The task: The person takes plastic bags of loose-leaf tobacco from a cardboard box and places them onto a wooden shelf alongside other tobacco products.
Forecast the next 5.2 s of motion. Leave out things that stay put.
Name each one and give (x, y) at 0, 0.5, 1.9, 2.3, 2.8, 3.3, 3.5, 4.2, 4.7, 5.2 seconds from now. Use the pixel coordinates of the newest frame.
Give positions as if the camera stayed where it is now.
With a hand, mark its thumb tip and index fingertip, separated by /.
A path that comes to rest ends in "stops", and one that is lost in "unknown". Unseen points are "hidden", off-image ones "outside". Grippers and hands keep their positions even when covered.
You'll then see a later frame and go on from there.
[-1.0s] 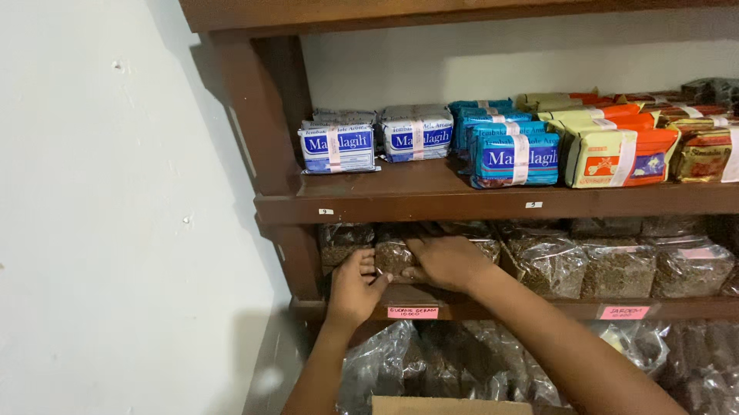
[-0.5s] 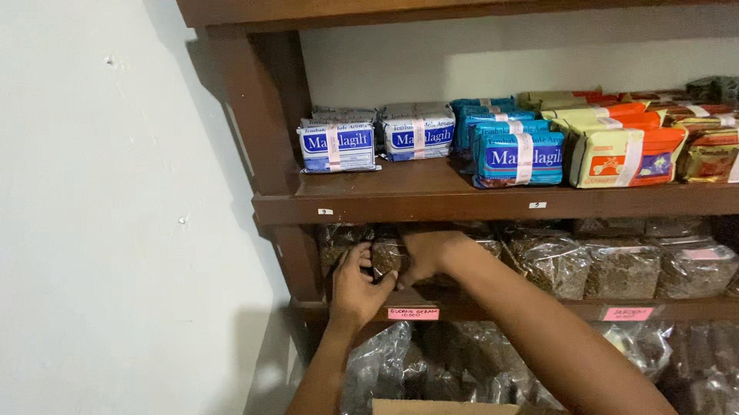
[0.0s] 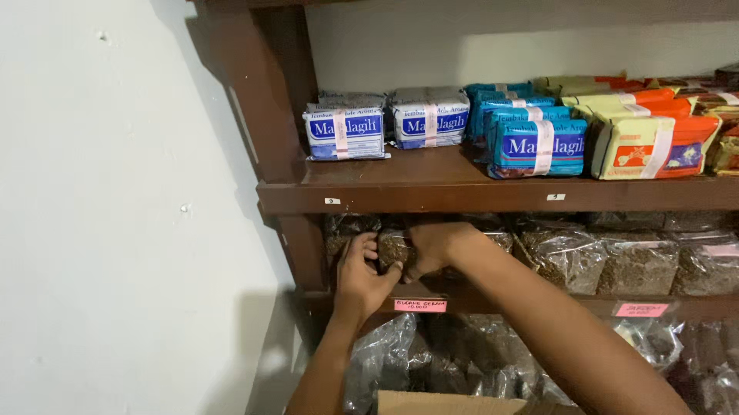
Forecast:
left hand: (398, 265)/(372, 237) (397, 266)/(373, 237) outside outside outside outside outside outside outside outside
right hand: (404, 279)/(422, 259) (416, 269)/(424, 260) outside outside outside outside outside outside outside outside

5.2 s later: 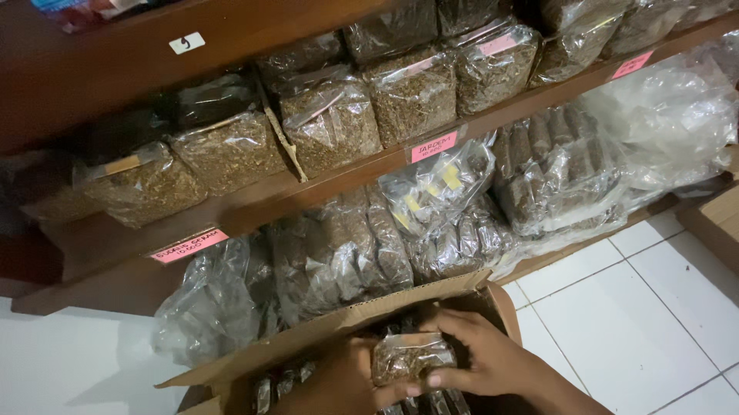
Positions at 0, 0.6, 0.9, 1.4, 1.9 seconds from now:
clear bag of loose tobacco: (412, 360) (413, 364) (411, 369) (219, 369) outside
left hand: (420, 392)/(429, 353) (410, 380)/(415, 356) (418, 389)/(404, 372) (248, 359)/(208, 342) (31, 323)/outside
right hand: (426, 380)/(425, 343) (425, 374)/(442, 354) (434, 388)/(424, 337) (296, 348)/(246, 296) (39, 236)/outside

